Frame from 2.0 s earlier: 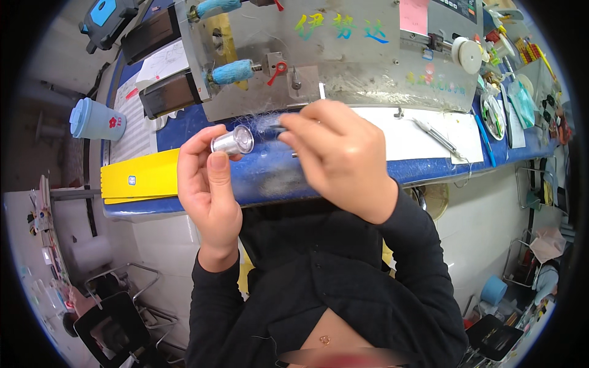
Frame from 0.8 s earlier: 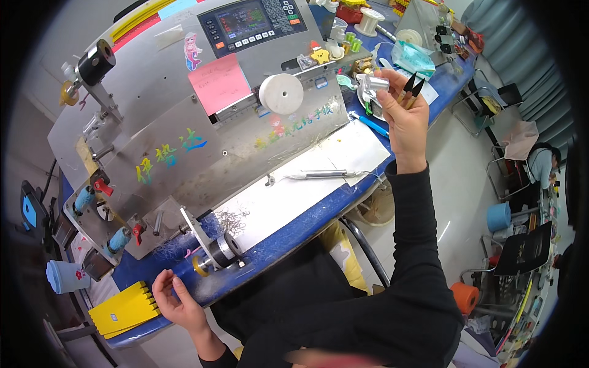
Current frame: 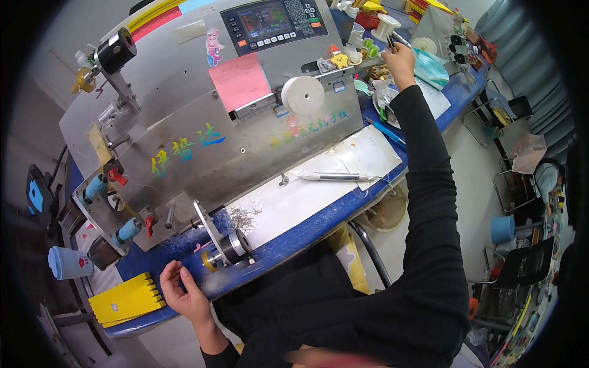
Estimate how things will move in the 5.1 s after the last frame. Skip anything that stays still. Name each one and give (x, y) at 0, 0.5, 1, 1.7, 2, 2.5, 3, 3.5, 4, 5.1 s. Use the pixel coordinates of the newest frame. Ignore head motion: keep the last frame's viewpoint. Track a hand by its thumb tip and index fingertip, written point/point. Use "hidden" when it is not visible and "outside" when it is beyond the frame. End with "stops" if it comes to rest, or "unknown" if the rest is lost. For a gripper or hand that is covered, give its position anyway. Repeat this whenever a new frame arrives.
gold thread spool: hidden hidden hidden (373, 120) (239, 284) (200, 283) (192, 287) (168, 249) (174, 235) (180, 232)
yellow thread snips: (391, 42) (398, 41) (368, 48) (413, 115) (286, 253) (273, 278) (262, 291) (256, 285) (262, 287) (270, 285)
right hand: (380, 53)/(386, 46) (384, 45)/(388, 38) (362, 52)/(363, 43) (390, 122)/(378, 92) (262, 284)/(249, 249) (246, 289)/(243, 288) (245, 309)/(240, 308) (236, 294)/(234, 291) (245, 293)/(240, 289) (247, 291)/(245, 287)

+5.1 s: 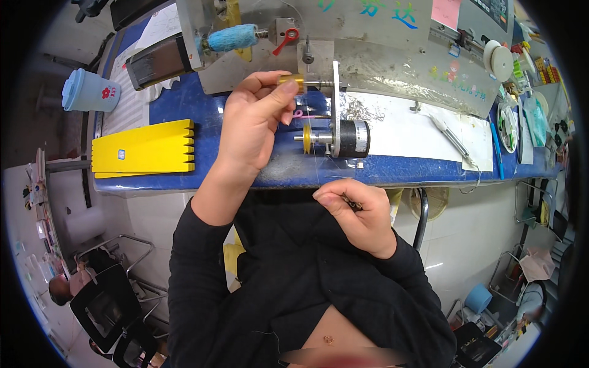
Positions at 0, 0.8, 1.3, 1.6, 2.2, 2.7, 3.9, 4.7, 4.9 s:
yellow thread snips: (352, 204) (359, 208) (358, 212) (353, 216) (350, 218) (352, 218) (439, 141) (411, 127) (403, 175)
metal wing nut: (415, 107) (415, 107) (415, 107) (415, 107) (415, 107) (415, 107) (415, 107) (375, 138) (358, 151)
left hand: (289, 83)/(289, 75) (289, 182)/(301, 177) (237, 273)/(230, 297) outside outside outside (222, 192)/(235, 163) (311, 161)/(310, 144) (335, 169)/(339, 146)
right hand: (319, 197)/(318, 192) (325, 201)/(324, 199) (324, 204)/(321, 199) (318, 211)/(316, 205) (318, 214)/(314, 210) (318, 215)/(313, 209) (425, 125)/(430, 118) (403, 120)/(408, 111) (364, 156)/(377, 146)

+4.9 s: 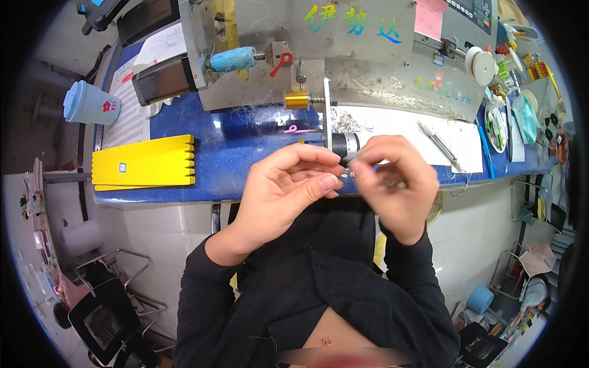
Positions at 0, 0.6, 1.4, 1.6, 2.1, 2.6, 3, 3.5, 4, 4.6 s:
yellow thread snips: (391, 181) (351, 152) (354, 111) (351, 111) stops
metal wing nut: (349, 161) (272, 123) (293, 101) (292, 100) stops
left hand: (328, 179)/(331, 157) (266, 125)/(269, 117) (286, 106)/(292, 99) (278, 106)/(286, 98) (282, 101)/(287, 94) (278, 103)/(282, 93) (279, 106)/(284, 99) (285, 107)/(287, 97) (280, 110)/(285, 105) (284, 111)/(283, 97)
right hand: (355, 165)/(366, 156) (339, 147)/(321, 118) (319, 111)/(321, 94) (320, 111)/(321, 95) (319, 111)/(321, 93) (322, 108)/(319, 90) stops

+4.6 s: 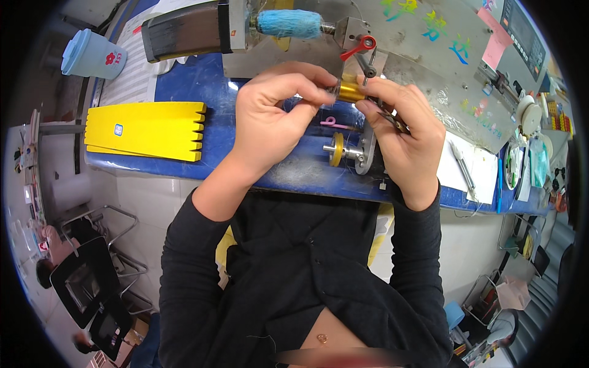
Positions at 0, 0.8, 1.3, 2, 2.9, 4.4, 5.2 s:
yellow thread snips: (394, 120) (394, 120) (397, 122) (401, 125) (416, 134) (410, 141) (439, 160)
metal wing nut: (332, 89) (329, 88) (328, 86) (330, 89) (326, 89) (313, 83) hidden
left hand: (323, 98)/(326, 81) (317, 91)/(323, 76) (312, 92)/(324, 81) (321, 89)/(324, 76) (320, 96)/(325, 80) (315, 59)/(304, 62) (286, 143)/(272, 115)

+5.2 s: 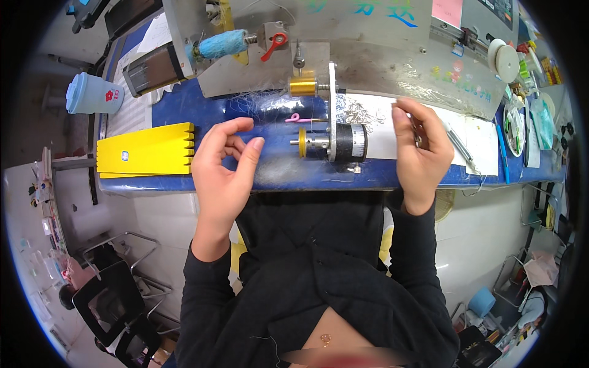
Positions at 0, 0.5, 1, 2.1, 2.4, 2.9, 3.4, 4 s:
left hand: (264, 146)/(248, 123) (251, 122)/(226, 95) (293, 176)/(304, 165) (215, 144)/(216, 135) (229, 133)/(229, 114) (210, 167)/(208, 149) (290, 189)/(310, 184) (276, 194)/(288, 198)
right hand: (392, 113)/(399, 102) (409, 130)/(418, 113) (405, 156)/(412, 144) (374, 185)/(379, 177) (337, 192)/(343, 179) (317, 179)/(320, 171) (305, 224)/(307, 217) (325, 218)/(325, 206)

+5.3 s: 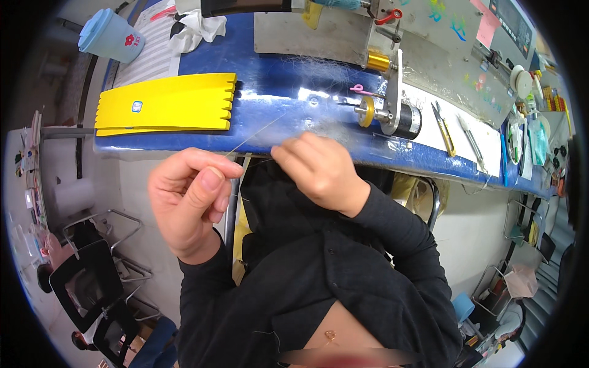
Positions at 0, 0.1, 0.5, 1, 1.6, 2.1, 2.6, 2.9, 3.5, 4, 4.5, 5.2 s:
clump of thread scraps: (324, 72) (324, 72) (324, 72) (324, 72) (324, 72) (324, 72) (299, 80) (289, 91) (268, 113) (279, 118) (281, 120) (284, 123)
left hand: (208, 172)/(229, 169) (205, 173)/(226, 170) (202, 172)/(225, 170) (201, 179)/(221, 173) (193, 180)/(218, 174) (164, 196)/(185, 192) (168, 205)/(186, 201) (173, 201)/(193, 196) (176, 195)/(198, 191) (180, 195)/(202, 190) (184, 195)/(204, 190) (183, 191)/(200, 188)
right hand: (292, 160)/(279, 147) (313, 141)/(308, 132) (352, 154)/(351, 144) (253, 202)/(238, 173) (326, 129)/(317, 104) (304, 156)/(325, 109) (277, 135)/(280, 97) (265, 120)/(272, 77) (263, 135)/(286, 74) (277, 135)/(269, 92) (260, 127)/(251, 79) (287, 133)/(286, 126)

